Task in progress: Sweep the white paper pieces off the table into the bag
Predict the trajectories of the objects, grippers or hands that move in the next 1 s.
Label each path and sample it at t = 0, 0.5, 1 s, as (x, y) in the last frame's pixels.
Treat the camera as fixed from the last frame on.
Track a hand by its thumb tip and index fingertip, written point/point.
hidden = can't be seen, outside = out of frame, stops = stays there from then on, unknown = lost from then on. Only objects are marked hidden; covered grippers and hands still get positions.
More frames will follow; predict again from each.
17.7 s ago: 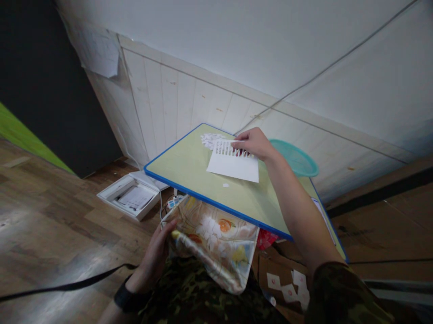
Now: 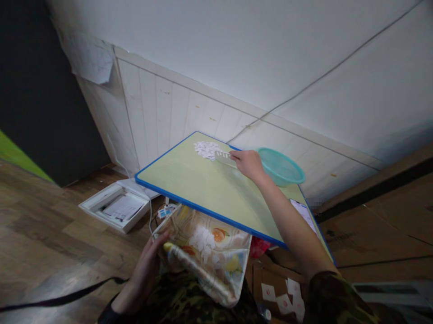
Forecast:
white slotted plastic scraper: (226, 159) (229, 162) (234, 166)
right hand: (233, 157)/(230, 155) (237, 158)/(232, 158) (244, 162)/(238, 161)

